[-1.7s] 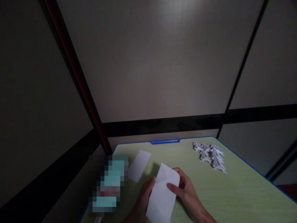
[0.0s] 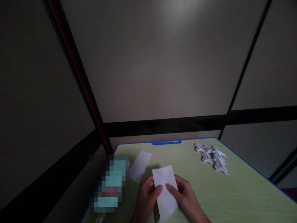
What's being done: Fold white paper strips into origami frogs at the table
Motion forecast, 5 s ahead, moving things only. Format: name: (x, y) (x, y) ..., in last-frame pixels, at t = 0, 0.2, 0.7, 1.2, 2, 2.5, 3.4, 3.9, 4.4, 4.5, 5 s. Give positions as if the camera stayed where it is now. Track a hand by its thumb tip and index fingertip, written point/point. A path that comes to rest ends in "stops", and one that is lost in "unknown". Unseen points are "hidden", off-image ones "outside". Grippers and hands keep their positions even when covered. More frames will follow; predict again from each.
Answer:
white creased origami paper: (165, 192) (164, 194) (168, 190) (169, 195) (168, 195) (169, 195) (170, 204) (170, 196) (172, 194) stops
left hand: (164, 187)/(164, 183) (161, 185)/(160, 183) (162, 188)/(165, 180) (163, 187)/(167, 193) (163, 189)/(167, 185) (163, 189)/(164, 182) (159, 188)/(161, 189) (163, 188)/(161, 193) (167, 194)/(163, 195) (167, 193)/(162, 196) (170, 191)/(162, 199)
right hand: (166, 185)/(165, 185) (164, 189)/(162, 188) (168, 182)/(168, 182) (168, 183)/(169, 192) (171, 181)/(170, 183) (170, 183)/(170, 182) (175, 194)/(177, 199) (172, 189)/(169, 181) (169, 185)/(170, 188) (169, 187)/(169, 188) (170, 194)/(168, 192)

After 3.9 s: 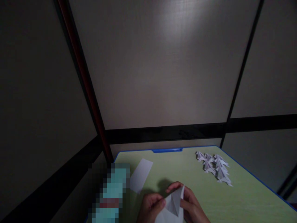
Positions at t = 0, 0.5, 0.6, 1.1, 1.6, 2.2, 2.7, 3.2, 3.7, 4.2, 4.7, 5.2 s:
white creased origami paper: (172, 208) (174, 206) (174, 206) (174, 208) (173, 208) (170, 214) (168, 218) (170, 216) (169, 218) outside (167, 220) outside
left hand: (165, 200)/(163, 205) (169, 206)/(165, 208) (169, 205)/(164, 208) (172, 203)/(163, 211) (172, 213)/(171, 206) (163, 200)/(164, 199) (166, 197)/(165, 205) (166, 199)/(168, 210) (167, 199)/(168, 209) (170, 203)/(163, 214) (165, 196)/(160, 206) (167, 198)/(160, 209)
right hand: (174, 201)/(171, 191) (170, 196)/(171, 199) (171, 198)/(171, 200) (172, 205)/(170, 204) (171, 196)/(174, 198) (172, 199)/(170, 196) (170, 205)/(166, 205) (174, 199)/(170, 196) (171, 197)/(167, 200) (167, 204)/(172, 202) (167, 205)/(174, 212) (167, 207)/(175, 211)

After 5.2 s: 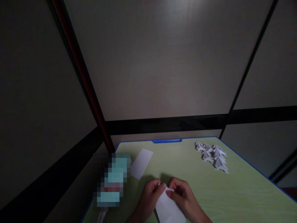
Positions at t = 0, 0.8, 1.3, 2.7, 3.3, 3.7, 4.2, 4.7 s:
white creased origami paper: (168, 207) (168, 208) (169, 180) (170, 184) (172, 184) (171, 188) (172, 191) (172, 192)
left hand: (167, 184)/(160, 193) (161, 182)/(157, 194) (163, 180)/(160, 186) (164, 183)/(165, 180) (166, 183)/(165, 181) (165, 185)/(162, 184) (162, 182)/(162, 184) (165, 183)/(164, 193)
right hand: (167, 191)/(174, 195) (163, 187)/(174, 195) (175, 175)/(179, 176) (171, 178)/(167, 181) (174, 179)/(179, 185) (173, 182)/(176, 191) (181, 189)/(174, 189) (178, 187)/(171, 180)

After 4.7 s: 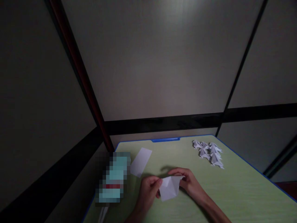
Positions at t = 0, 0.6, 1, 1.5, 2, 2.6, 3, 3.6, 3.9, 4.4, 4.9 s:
left hand: (164, 179)/(163, 188) (167, 183)/(165, 190) (168, 184)/(165, 192) (168, 183)/(166, 189) (166, 182)/(164, 181) (165, 182)/(166, 186) (166, 182)/(166, 189) (169, 188)/(170, 189) (169, 187)/(170, 191) (167, 184)/(169, 192) (168, 187)/(170, 193)
right hand: (175, 182)/(169, 176) (171, 182)/(168, 179) (168, 183)/(169, 181) (170, 184)/(169, 181) (172, 182)/(165, 179) (171, 183)/(167, 184) (171, 174)/(168, 174) (169, 177)/(171, 182) (169, 177)/(172, 182) (168, 180)/(171, 182) (167, 181)/(170, 182)

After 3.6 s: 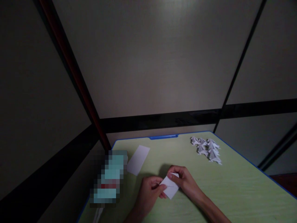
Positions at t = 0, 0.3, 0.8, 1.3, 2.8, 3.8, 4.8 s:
white creased origami paper: (170, 185) (172, 186) (171, 184) (171, 186) (164, 187) (166, 192) (163, 189)
left hand: (167, 186)/(168, 186) (167, 185)/(168, 189) (165, 181)/(167, 190) (166, 185)/(168, 191) (161, 177)/(160, 189) (165, 181)/(162, 192) (162, 176)/(160, 185)
right hand: (168, 175)/(169, 179) (167, 175)/(170, 179) (166, 177)/(169, 179) (165, 178)/(168, 180) (168, 181)/(166, 184) (164, 183)/(169, 184) (164, 180)/(169, 190)

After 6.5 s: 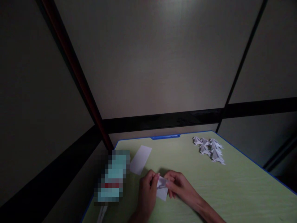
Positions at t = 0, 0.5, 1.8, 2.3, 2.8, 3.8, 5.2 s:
white creased origami paper: (162, 188) (160, 181) (159, 180) (160, 179) (162, 184) (163, 184) (167, 187)
left hand: (159, 174)/(156, 186) (163, 176)/(160, 181) (160, 175)/(156, 182) (160, 174)/(157, 182) (164, 175)/(160, 184) (166, 179)/(165, 180) (167, 181)/(166, 190)
right hand: (165, 182)/(166, 188) (164, 181)/(165, 179) (165, 181)/(168, 179) (165, 183)/(168, 183) (168, 181)/(167, 181) (167, 180)/(165, 185) (168, 178)/(170, 181)

